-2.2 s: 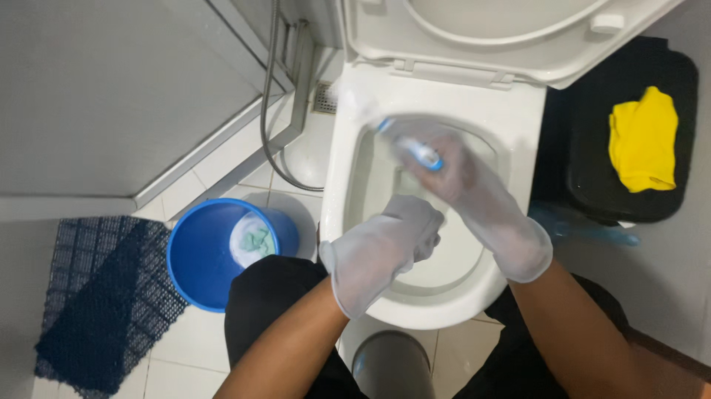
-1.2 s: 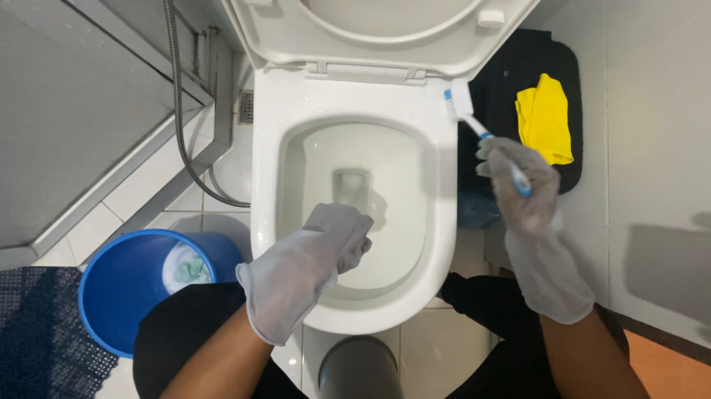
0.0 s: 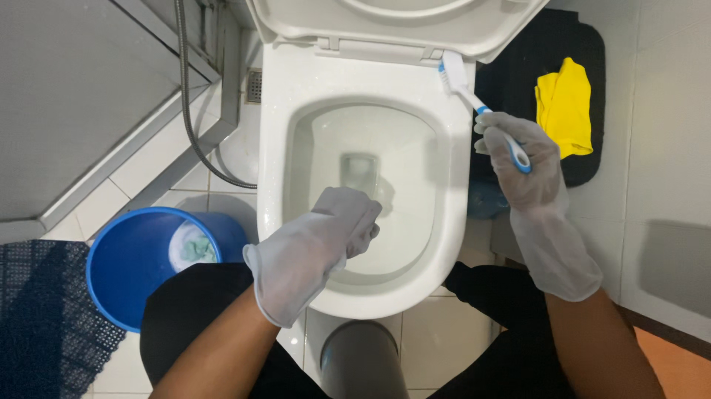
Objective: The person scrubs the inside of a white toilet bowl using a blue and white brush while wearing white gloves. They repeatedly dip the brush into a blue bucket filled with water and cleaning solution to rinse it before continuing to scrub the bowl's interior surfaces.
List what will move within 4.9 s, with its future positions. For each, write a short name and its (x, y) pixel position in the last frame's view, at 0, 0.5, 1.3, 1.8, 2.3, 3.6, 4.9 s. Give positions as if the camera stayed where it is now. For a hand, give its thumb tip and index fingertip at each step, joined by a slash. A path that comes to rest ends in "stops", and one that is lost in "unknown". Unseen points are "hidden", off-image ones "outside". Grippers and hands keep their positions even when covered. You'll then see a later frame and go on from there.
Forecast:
blue and white scrub brush: (482, 110) (482, 111) (472, 105) (400, 103) (343, 91) (473, 119) (508, 131)
left hand: (380, 221)/(362, 230) (381, 221)/(367, 226) (374, 230)/(362, 233) (370, 220)/(359, 221) (382, 217)/(377, 215) (368, 220)/(354, 219) (360, 219)/(354, 227)
right hand: (488, 128)/(477, 114) (496, 124)/(485, 114) (480, 125)/(470, 115) (405, 131)/(403, 134) (347, 121)/(342, 127) (482, 151)/(475, 140) (537, 156)/(521, 138)

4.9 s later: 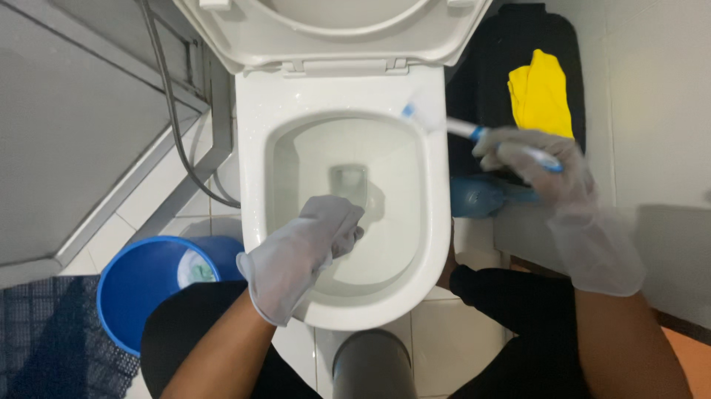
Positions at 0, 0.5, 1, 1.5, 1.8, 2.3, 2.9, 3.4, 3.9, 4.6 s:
blue and white scrub brush: (475, 133) (489, 152) (483, 164) (477, 299) (470, 197) (464, 154) (386, 143) (310, 160) (290, 203) (279, 184)
left hand: (348, 232)/(343, 241) (344, 226)/(340, 221) (338, 237)/(340, 219) (321, 250)/(310, 257) (328, 249)/(327, 237) (329, 244)/(324, 240) (333, 239)/(328, 232) (285, 242)/(298, 225) (189, 169)/(175, 139) (126, 168)/(118, 144)
right hand: (506, 156)/(490, 139) (505, 178)/(493, 165) (491, 188)/(486, 168) (496, 330)/(477, 320) (475, 217)/(470, 204) (472, 171)/(463, 158) (394, 161)/(394, 146) (327, 183)/(326, 165) (312, 215)/(305, 202) (305, 207)/(296, 204)

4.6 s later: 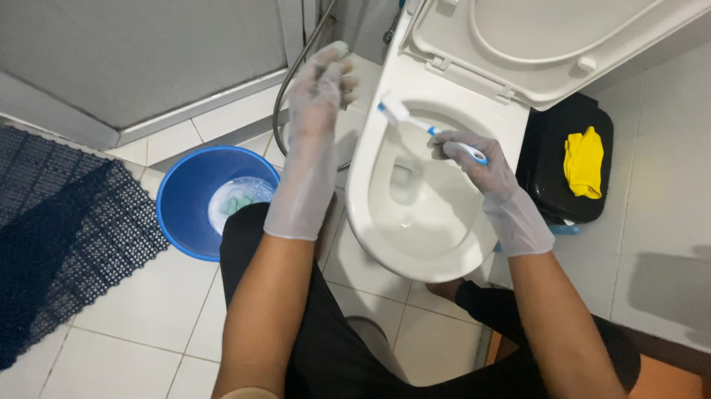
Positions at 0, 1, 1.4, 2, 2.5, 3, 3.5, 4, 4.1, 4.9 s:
blue and white scrub brush: (431, 130) (417, 225) (438, 255) (494, 318) (478, 331) (443, 333) (461, 322) (432, 325) (417, 325) (457, 324)
left hand: (342, 67)/(344, 48) (318, 64)/(329, 46) (331, 66)/(341, 53) (349, 81)/(363, 69) (345, 84)/(356, 72) (348, 85)/(363, 76) (348, 88)/(364, 81) (350, 89)/(362, 80) (349, 90)/(362, 81) (351, 82)/(362, 86)
right hand: (445, 153)/(433, 150) (452, 229)/(430, 230) (461, 277)/(443, 274) (495, 356)/(487, 340) (470, 360)/(469, 344) (448, 373)/(439, 353) (454, 356)/(457, 340) (433, 356)/(434, 351) (413, 350)/(414, 353) (453, 360)/(447, 339)

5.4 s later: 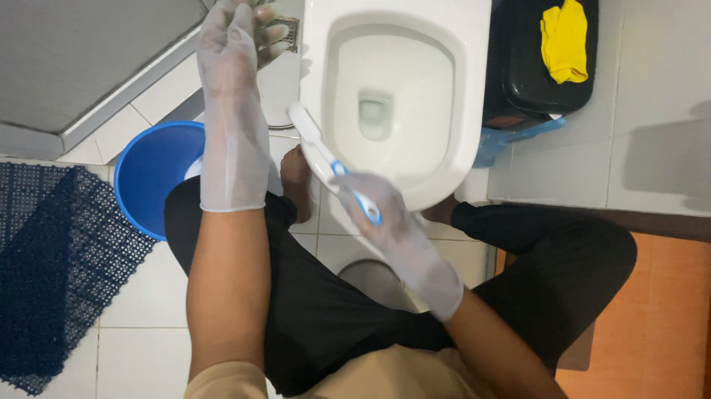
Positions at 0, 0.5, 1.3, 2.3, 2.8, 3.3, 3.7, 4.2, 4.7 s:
blue and white scrub brush: (337, 167) (403, 240) (358, 65) (520, 162) (519, 127) (484, 230) (508, 194) (506, 68) (502, 98)
left hand: (242, 6)/(255, 0) (249, 4)/(259, 4) (249, 4)/outside (274, 10)/outside stops
right hand: (342, 192)/(330, 181) (424, 261)/(408, 252) (370, 93)/(362, 97) (547, 178)/(530, 174) (516, 149)/(511, 145) (492, 261)/(482, 244) (515, 226)/(508, 215) (503, 90)/(500, 81) (495, 127)/(496, 116)

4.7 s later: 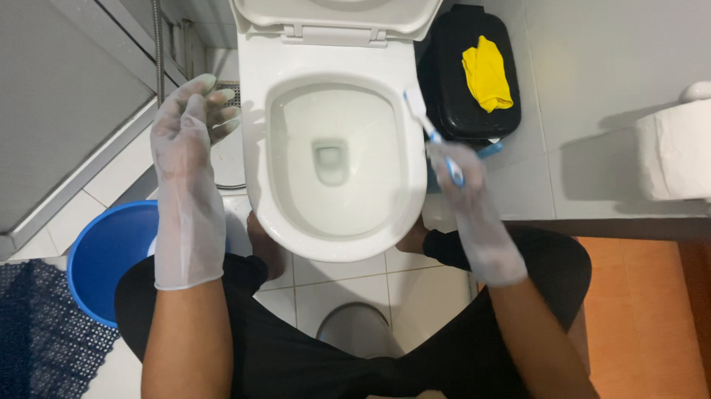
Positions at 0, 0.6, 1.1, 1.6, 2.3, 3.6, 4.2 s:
blue and white scrub brush: (434, 137) (448, 278) (445, 195) (429, 91) (447, 230) (423, 76) (449, 257)
right hand: (434, 164)/(433, 153) (454, 307)/(446, 290) (445, 224)/(438, 216) (431, 107)/(425, 100) (453, 260)/(445, 245) (425, 92)/(420, 81) (458, 287)/(444, 268)

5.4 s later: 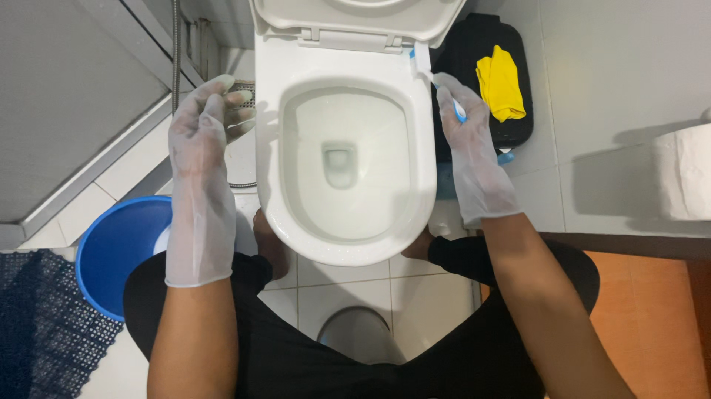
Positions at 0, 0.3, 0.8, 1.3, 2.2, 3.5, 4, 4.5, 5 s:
blue and white scrub brush: (438, 85) (449, 157) (455, 274) (443, 141) (467, 245) (442, 172) (451, 240) (444, 121) (442, 135)
left hand: (218, 103)/(230, 81) (219, 101)/(229, 81) (226, 103)/(235, 89) (225, 102)/(232, 88) (228, 101)/(236, 89) (233, 102)/(237, 89) (234, 103)/(243, 89) (231, 101)/(237, 86) (231, 102)/(236, 89)
right hand: (443, 95)/(440, 82) (452, 184)/(452, 166) (459, 294)/(451, 267) (441, 164)/(440, 145) (477, 269)/(471, 247) (434, 195)/(429, 176) (448, 261)/(444, 238) (442, 144)/(440, 128) (433, 157)/(432, 138)

